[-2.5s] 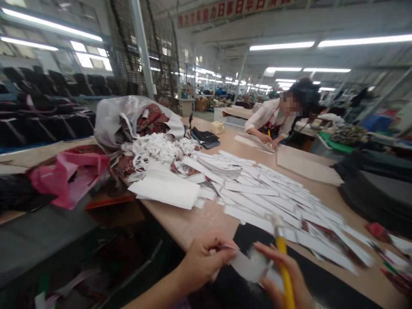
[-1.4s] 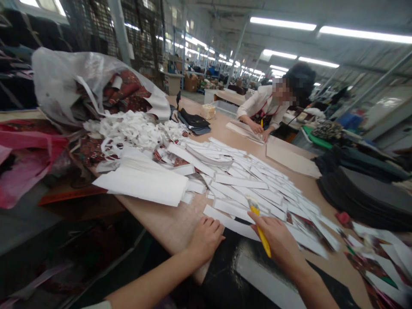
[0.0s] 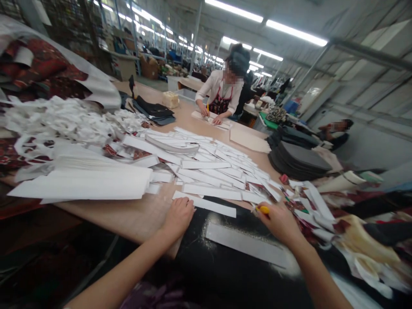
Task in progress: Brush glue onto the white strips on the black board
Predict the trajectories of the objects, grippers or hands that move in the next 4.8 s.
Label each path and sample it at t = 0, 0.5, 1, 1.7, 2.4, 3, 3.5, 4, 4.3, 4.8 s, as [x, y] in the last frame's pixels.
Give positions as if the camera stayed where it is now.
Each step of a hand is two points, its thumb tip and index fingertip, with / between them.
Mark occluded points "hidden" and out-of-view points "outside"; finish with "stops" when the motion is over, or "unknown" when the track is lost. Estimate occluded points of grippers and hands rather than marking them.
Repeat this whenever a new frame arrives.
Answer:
yellow-handled glue brush: [263, 209] [239, 229] [269, 247] [290, 249] [293, 235] [306, 263] [294, 254] [292, 251] [294, 253] [275, 251]
white strip: [205, 204] [204, 203] [204, 203] [204, 204] [277, 246] [256, 245] [249, 245] [247, 244] stops
red patterned fabric strip with grey backing: [246, 244] [243, 244] [244, 241] [262, 241] stops
left hand: [195, 209]/[194, 206] [212, 251]/[215, 245] [216, 245]/[219, 243] [230, 214]/[230, 217] [291, 220]/[289, 215] [224, 218]/[219, 218] [214, 229]/[213, 229] [212, 229]/[213, 228] [212, 228]/[211, 228] [218, 235]/[223, 233]
right hand: [256, 211]/[254, 212] [235, 232]/[232, 231] [267, 248]/[262, 243] [288, 250]/[285, 241] [274, 223]/[279, 214] [292, 262]/[291, 251] [284, 253]/[282, 244] [285, 255]/[283, 244] [287, 258]/[285, 243] [272, 252]/[264, 236]

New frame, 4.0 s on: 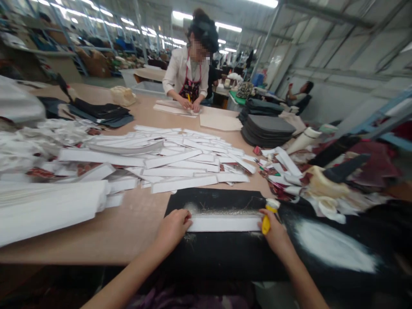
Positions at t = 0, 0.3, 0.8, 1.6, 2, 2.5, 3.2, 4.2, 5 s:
yellow-handled glue brush: [268, 216] [270, 217] [249, 222] [288, 222] [193, 214] [213, 207] [310, 230] [260, 217] [255, 220]
white strip: [225, 224] [224, 224] [221, 224] [223, 224] [232, 226] [222, 224] [218, 224] [215, 224] hidden
red patterned fabric strip with grey backing: [225, 217] [225, 217] [225, 217] [223, 218] [233, 222] [219, 224] [224, 220] [220, 223] [103, 118]
left hand: [189, 221]/[190, 220] [189, 220]/[190, 220] [194, 226]/[200, 222] [205, 239]/[208, 233] [225, 253]/[220, 236] [223, 251]/[218, 237] [263, 222]/[264, 225] [242, 223]/[241, 211] [116, 130]/[116, 133]
right hand: [262, 222]/[261, 212] [265, 223]/[262, 211] [246, 225]/[238, 212] [276, 217]/[274, 218] [189, 216]/[189, 216] [211, 208]/[212, 210] [308, 225]/[302, 224] [253, 222]/[251, 213] [246, 225]/[247, 215]

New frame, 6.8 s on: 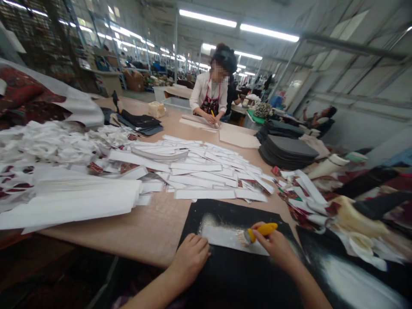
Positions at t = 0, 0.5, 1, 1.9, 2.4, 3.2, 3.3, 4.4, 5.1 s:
yellow-handled glue brush: [259, 232] [222, 224] [186, 216] [134, 209] [204, 203] [286, 238] [285, 238] [284, 239] [282, 241]
white strip: hidden hidden hidden hidden [182, 199] [245, 243] [245, 243] [239, 241] [241, 242]
red patterned fabric strip with grey backing: [237, 239] [239, 243] hidden hidden [246, 239] [246, 239] [246, 239] [246, 239] [244, 236]
left hand: [208, 250]/[210, 251] [205, 250]/[208, 248] [115, 216]/[122, 214] unknown

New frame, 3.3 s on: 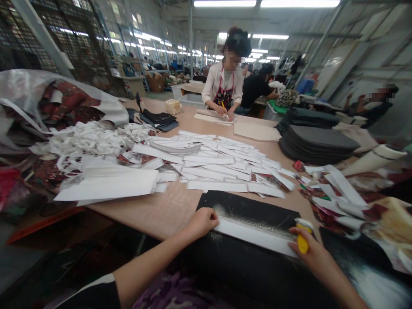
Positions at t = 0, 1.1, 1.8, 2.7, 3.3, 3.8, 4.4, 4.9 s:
yellow-handled glue brush: [303, 237] [302, 238] [297, 239] [220, 214] [285, 236] [359, 262] [362, 274] [312, 251]
white strip: [255, 236] [249, 234] [250, 234] [251, 241] [246, 236] [242, 232] stops
red patterned fabric strip with grey backing: [256, 228] [256, 228] [253, 228] [253, 239] [249, 233] [245, 228] stops
left hand: [216, 221]/[216, 223] [216, 220]/[215, 224] [223, 240]/[228, 234] [243, 257]/[243, 244] unknown
right hand: [291, 242]/[290, 232] [302, 249]/[289, 232] [294, 231]/[288, 235] [217, 213]/[217, 213] unknown

